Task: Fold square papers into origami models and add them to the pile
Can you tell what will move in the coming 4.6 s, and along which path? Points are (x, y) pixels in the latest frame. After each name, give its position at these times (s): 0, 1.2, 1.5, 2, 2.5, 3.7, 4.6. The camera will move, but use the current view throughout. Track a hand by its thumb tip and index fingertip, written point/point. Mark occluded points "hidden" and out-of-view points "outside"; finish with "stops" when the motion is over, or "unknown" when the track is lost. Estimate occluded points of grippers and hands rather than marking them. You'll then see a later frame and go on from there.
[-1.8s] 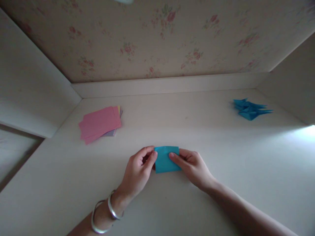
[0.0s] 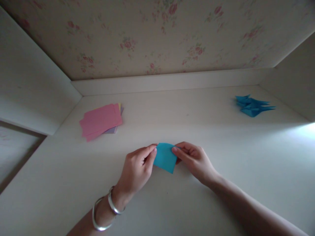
blue origami paper: (165, 157) (164, 149) (166, 148) (171, 154) (161, 150) (164, 152) (159, 145)
left hand: (156, 151)/(161, 147) (152, 145)/(155, 144) (154, 145)/(159, 145) (163, 158)/(165, 149) (150, 150)/(153, 148) (164, 165)/(165, 158) (158, 157)/(160, 163)
right hand: (172, 148)/(171, 154) (166, 161)/(166, 168) (167, 160)/(165, 164) (169, 174)/(161, 166) (173, 160)/(179, 130) (178, 164)/(172, 160) (176, 151)/(176, 155)

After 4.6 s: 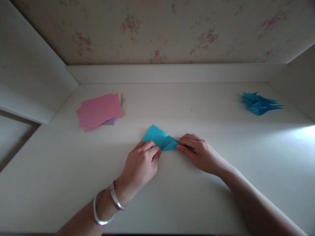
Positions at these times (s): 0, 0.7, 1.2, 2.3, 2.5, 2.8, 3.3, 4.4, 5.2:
blue origami paper: (160, 139) (160, 139) (162, 140) (163, 141) (163, 141) (163, 140) (163, 140) (165, 140) (165, 146)
left hand: (159, 151)/(161, 157) (160, 148)/(161, 152) (160, 149)/(162, 153) (160, 149)/(160, 152) (160, 149)/(160, 151) (160, 150)/(165, 149) (164, 158)/(165, 150) (171, 169)/(165, 151) (165, 158)/(163, 160)
right hand: (178, 145)/(178, 150) (177, 141)/(179, 148) (177, 143)/(182, 152) (178, 143)/(183, 153) (179, 144)/(184, 153) (179, 143)/(184, 152) (179, 143)/(184, 151) (172, 148)/(179, 135) (189, 133)/(188, 134)

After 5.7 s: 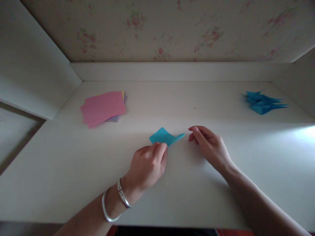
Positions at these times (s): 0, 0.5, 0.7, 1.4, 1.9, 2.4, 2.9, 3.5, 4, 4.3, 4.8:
blue origami paper: (166, 138) (170, 149) (168, 148) (165, 145) (168, 140) (172, 141) (172, 141) (172, 140) (172, 140) stops
left hand: (163, 149)/(165, 152) (158, 143)/(160, 143) (157, 143)/(160, 144) (157, 139)/(159, 139) (162, 149)/(165, 149) (166, 153)/(168, 156) (166, 152)/(169, 156) (168, 150)/(168, 154) (168, 150)/(168, 153) (167, 152)/(173, 149) (170, 155)/(173, 150)
right hand: (193, 129)/(188, 132) (185, 156)/(174, 150) (178, 169)/(169, 156) (178, 159)/(172, 157) (178, 148)/(177, 151) (182, 140)/(182, 145) (182, 139)/(182, 144) (183, 138)/(182, 143) (183, 137)/(182, 140) (183, 137)/(182, 140) (186, 137)/(184, 142)

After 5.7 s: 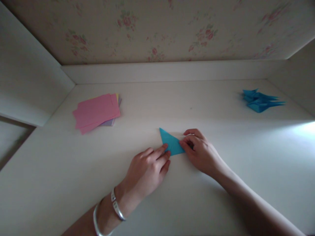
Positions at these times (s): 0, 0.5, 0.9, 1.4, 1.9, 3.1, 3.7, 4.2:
left hand: (168, 160)/(171, 154) (170, 164)/(172, 155) (170, 163)/(172, 157) (169, 163)/(172, 157) (169, 160)/(170, 161) (164, 149)/(161, 135) (166, 147)/(158, 132) (167, 149)/(159, 133)
right hand: (183, 140)/(183, 146) (183, 139)/(183, 145) (174, 149)/(176, 140) (183, 147)/(184, 127) (193, 139)/(187, 132) (171, 152)/(169, 142) (167, 157)/(165, 142) (169, 154)/(166, 143)

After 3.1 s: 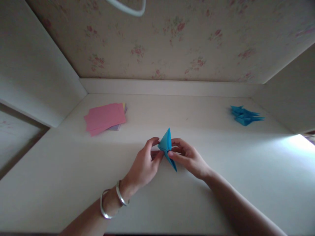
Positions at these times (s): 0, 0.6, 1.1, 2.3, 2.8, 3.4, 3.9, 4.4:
blue origami paper: (167, 148) (166, 148) (166, 149) (169, 153) (170, 157) (170, 152) (166, 155) (166, 159)
left hand: (163, 151)/(161, 140) (164, 148)/(158, 136) (165, 150)/(159, 138) (167, 157)/(166, 142) (164, 148)/(163, 145) (162, 147)/(162, 143) (160, 145)/(159, 144) (162, 147)/(160, 147)
right hand: (169, 153)/(167, 145) (165, 156)/(164, 145) (167, 154)/(165, 146) (180, 149)/(171, 149) (178, 154)/(170, 155) (182, 141)/(169, 144) (174, 147)/(166, 147) (169, 149)/(167, 147)

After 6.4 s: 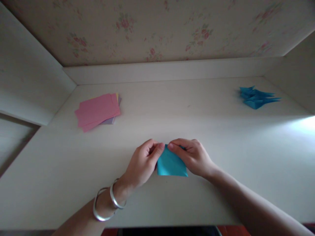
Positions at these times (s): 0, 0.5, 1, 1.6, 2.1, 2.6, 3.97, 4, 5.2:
blue origami paper: (171, 162) (171, 159) (173, 166) (173, 152) (173, 152) (170, 169) (167, 149) stops
left hand: (166, 145)/(162, 155) (168, 151)/(166, 160) (178, 168)/(169, 171) (174, 158)/(168, 166) (173, 154)/(171, 168) (166, 151)/(167, 158) (168, 160)/(165, 137) (168, 161)/(165, 136) (158, 146)/(165, 138)
right hand: (168, 144)/(169, 154) (170, 142)/(171, 150) (172, 143)/(172, 150) (179, 135)/(177, 139) (179, 134)/(177, 139) (170, 146)/(168, 152) (178, 139)/(171, 132) (179, 139)/(171, 132) (178, 148)/(170, 137)

